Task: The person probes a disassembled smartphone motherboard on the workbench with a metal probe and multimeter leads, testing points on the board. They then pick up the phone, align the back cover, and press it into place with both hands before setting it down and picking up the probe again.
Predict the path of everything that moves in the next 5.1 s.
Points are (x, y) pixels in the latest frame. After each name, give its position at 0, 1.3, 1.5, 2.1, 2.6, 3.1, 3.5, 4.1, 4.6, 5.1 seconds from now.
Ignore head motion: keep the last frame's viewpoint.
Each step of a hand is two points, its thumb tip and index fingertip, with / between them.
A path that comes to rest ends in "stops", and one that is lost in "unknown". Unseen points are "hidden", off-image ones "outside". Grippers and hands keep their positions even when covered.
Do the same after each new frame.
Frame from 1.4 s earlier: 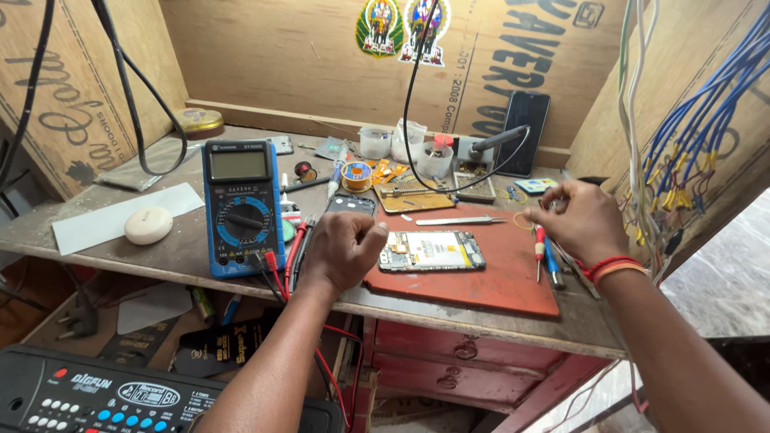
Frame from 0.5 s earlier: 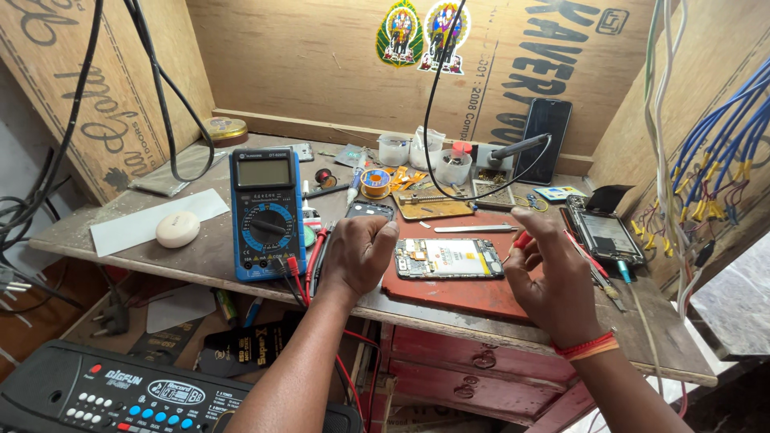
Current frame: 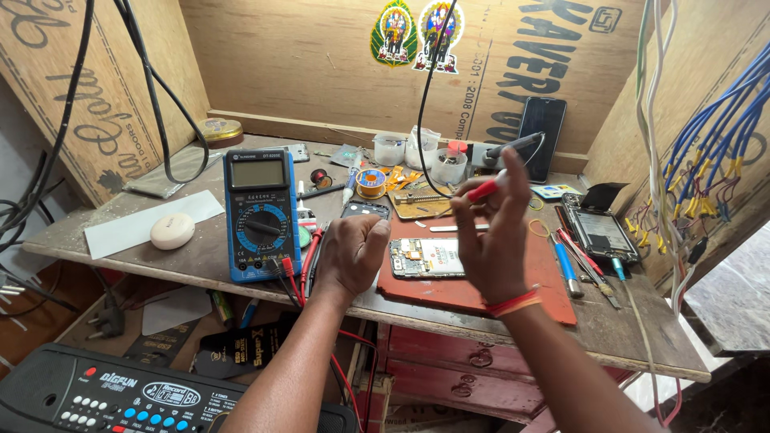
red-handled screwdriver probe: (480, 192) (421, 219) (420, 220) (440, 209) (447, 208) (442, 207) (438, 209) (429, 218) (443, 207) (447, 207)
left hand: (384, 220)/(366, 248) (392, 220)/(384, 230) stops
right hand: (456, 200)/(508, 152) (415, 234)/(426, 181) (415, 235)/(424, 182) (439, 227)/(453, 168) (438, 215)/(457, 167) (433, 219)/(450, 172) (426, 223)/(444, 175) (414, 232)/(425, 187) (433, 217)/(448, 174) (440, 215)/(455, 175)

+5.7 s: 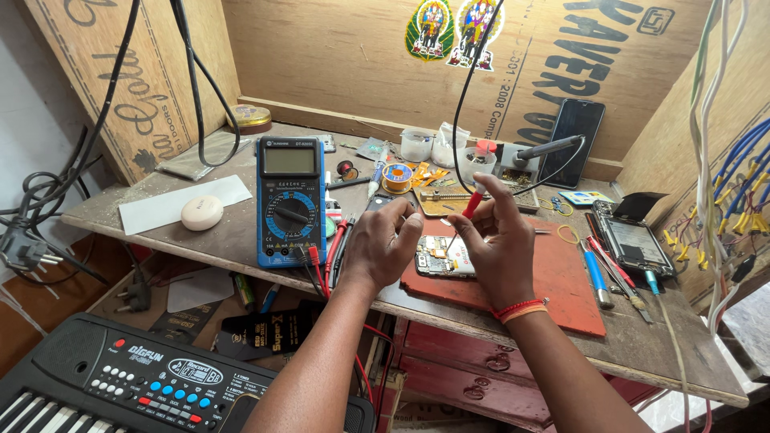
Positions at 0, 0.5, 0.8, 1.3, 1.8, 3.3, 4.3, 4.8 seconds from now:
red-handled screwdriver probe: (470, 208) (511, 202) (511, 203) (506, 203) (556, 217) (563, 252) stops
disassembled smartphone body: (460, 257) (467, 258) (467, 257) (468, 257) (476, 258) (463, 255) stops
black phone back cover: (379, 207) (379, 207) (379, 207) (379, 207) (379, 207) (399, 211) (401, 211) (419, 195)
left hand: (420, 215)/(411, 227) (436, 236)/(431, 250) (441, 248)/(433, 252) (440, 252)/(437, 248) (440, 249)/(433, 246) (398, 233)/(389, 237) (399, 236)/(394, 241) (414, 226)/(406, 229)
right hand: (448, 219)/(475, 177) (496, 198)/(528, 171) (495, 200)/(523, 175) (487, 202)/(515, 176) (546, 225)/(571, 186) (459, 232)/(455, 208) (471, 221)/(465, 208) (441, 236)/(440, 196)

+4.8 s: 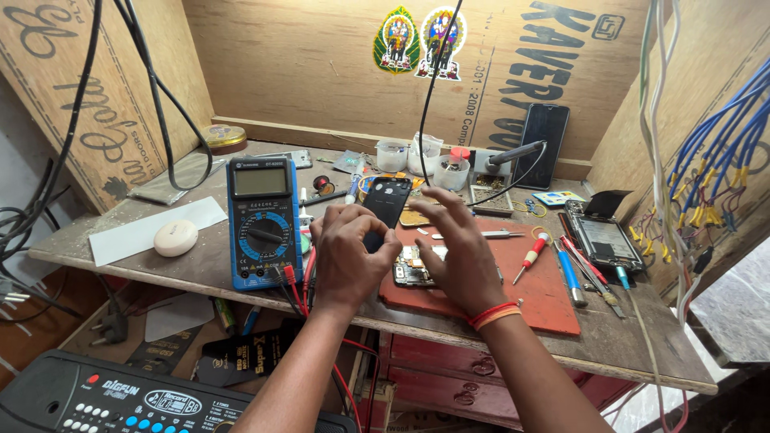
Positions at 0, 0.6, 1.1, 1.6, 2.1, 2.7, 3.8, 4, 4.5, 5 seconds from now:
disassembled smartphone body: (420, 269) (420, 269) (420, 269) (420, 269) (420, 269) (420, 269) (440, 278) (442, 278) stops
black phone back cover: (381, 212) (407, 224) (407, 222) (424, 206) (489, 200) (445, 256) stops
left hand: (393, 237)/(385, 240) (356, 223)/(359, 209) (355, 211)/(356, 248) (338, 208)/(369, 243) (395, 221)/(389, 240) (386, 216)/(392, 228) (390, 216)/(386, 243) (391, 218)/(387, 248) (425, 265)/(401, 244) (427, 269)/(400, 241)
right hand: (419, 245)/(416, 206) (440, 220)/(444, 209) (405, 244)/(436, 197) (417, 238)/(451, 182) (496, 246)/(491, 208) (457, 285)/(455, 233) (454, 286)/(449, 246) (455, 283)/(449, 251) (455, 280)/(452, 243) (456, 281)/(452, 233)

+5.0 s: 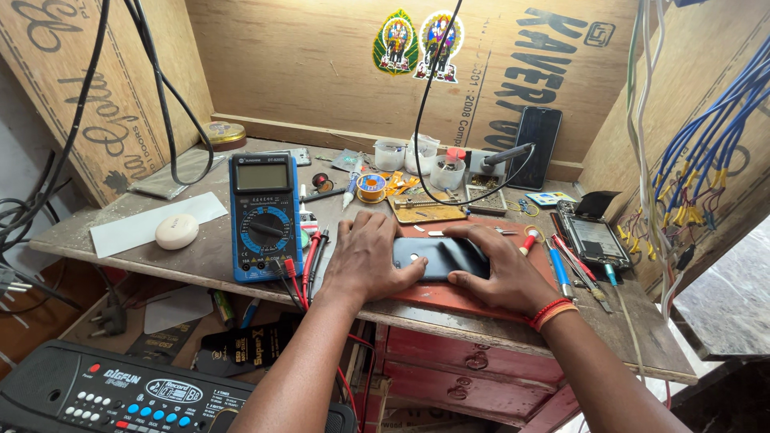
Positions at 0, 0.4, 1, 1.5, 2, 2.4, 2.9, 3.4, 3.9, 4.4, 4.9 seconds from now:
disassembled smartphone body: (442, 263) (441, 261) (448, 249) (440, 239) (452, 236) (455, 237) (451, 244) (451, 245) (453, 242) (473, 260) (473, 248)
black phone back cover: (442, 257) (441, 257) (446, 252) (443, 245) (449, 243) (447, 243) (445, 251) (442, 251) (441, 257) (455, 276) (449, 271)
left hand: (423, 265)/(396, 239) (422, 265)/(397, 237) (422, 258)/(412, 216) (410, 252)/(405, 234) (418, 254)/(417, 240) (411, 251)/(416, 238) (412, 256)/(419, 242) (422, 265)/(417, 234) (421, 262)/(420, 239) (435, 284)/(459, 245) (431, 280)/(454, 243)
right hand: (450, 278)/(448, 231) (450, 279)/(449, 231) (458, 270)/(468, 222) (470, 255)/(478, 238) (476, 246)/(477, 230) (481, 244)/(484, 235) (463, 258)/(471, 239) (471, 252)/(479, 242) (471, 254)/(474, 241) (466, 261)/(460, 244) (450, 275)/(454, 243)

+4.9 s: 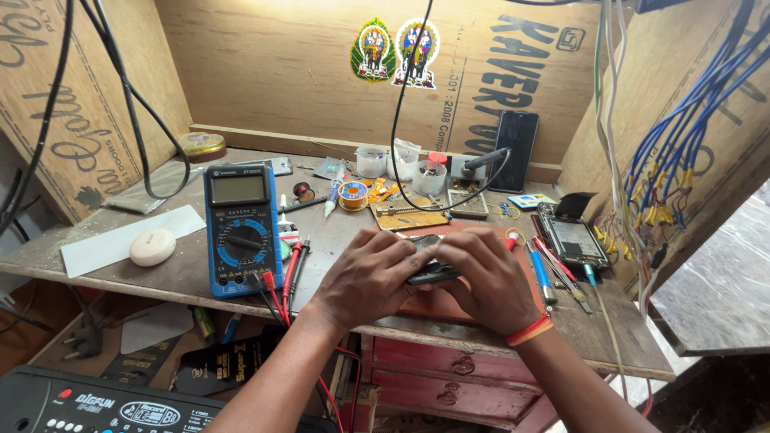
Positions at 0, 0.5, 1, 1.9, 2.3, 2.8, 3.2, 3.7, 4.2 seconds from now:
disassembled smartphone body: (430, 263) (427, 258) (426, 247) (423, 264) stops
black phone back cover: (432, 277) (431, 273) (426, 252) (423, 268) (417, 267) (422, 261) (424, 271) stops
left hand: (415, 287)/(436, 248) (395, 272)/(410, 228) (409, 263)/(400, 246) (416, 279)/(423, 257) (418, 277)/(415, 246) (421, 275)/(416, 241) (428, 283)/(424, 244) (432, 282)/(439, 236) (429, 286)/(419, 216)
right hand: (433, 281)/(436, 249) (451, 269)/(451, 254) (446, 256)/(451, 229) (437, 274)/(442, 264) (441, 266)/(450, 258) (450, 258)/(443, 245) (441, 270)/(431, 256) (436, 273)/(433, 257) (454, 258)/(437, 247)

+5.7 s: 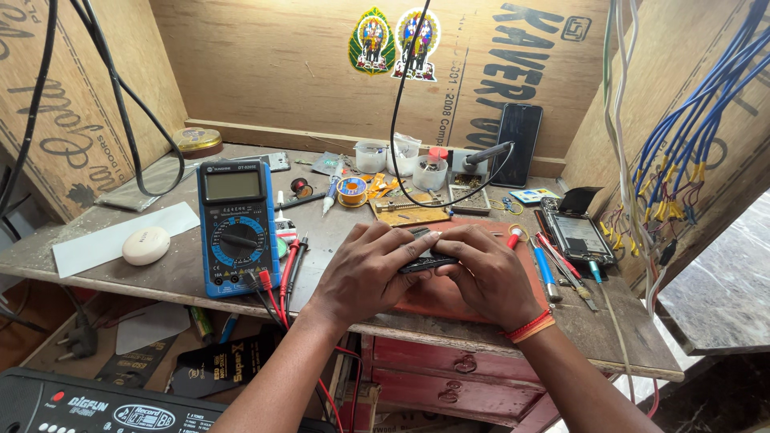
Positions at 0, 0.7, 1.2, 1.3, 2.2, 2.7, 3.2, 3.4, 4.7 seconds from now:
disassembled smartphone body: (427, 259) (430, 248) (421, 240) (428, 223) (442, 225) (433, 224) (426, 258) (423, 257) (414, 246)
black phone back cover: (428, 266) (430, 256) (421, 242) (428, 231) (442, 227) (433, 227) (426, 260) (423, 259) (413, 249)
left hand: (430, 276)/(438, 231) (400, 263)/(405, 241) (412, 252)/(398, 221) (414, 262)/(395, 208) (404, 262)/(395, 203) (398, 252)/(382, 190) (416, 271)/(396, 255) (410, 268)/(397, 253) (384, 226)/(365, 242)
right hand: (438, 269)/(435, 243) (442, 263)/(446, 241) (444, 255)/(446, 240) (455, 241)/(462, 228) (469, 224)/(479, 212) (459, 240)/(468, 223) (434, 269)/(440, 252) (435, 267)/(445, 259) (422, 276)/(426, 248)

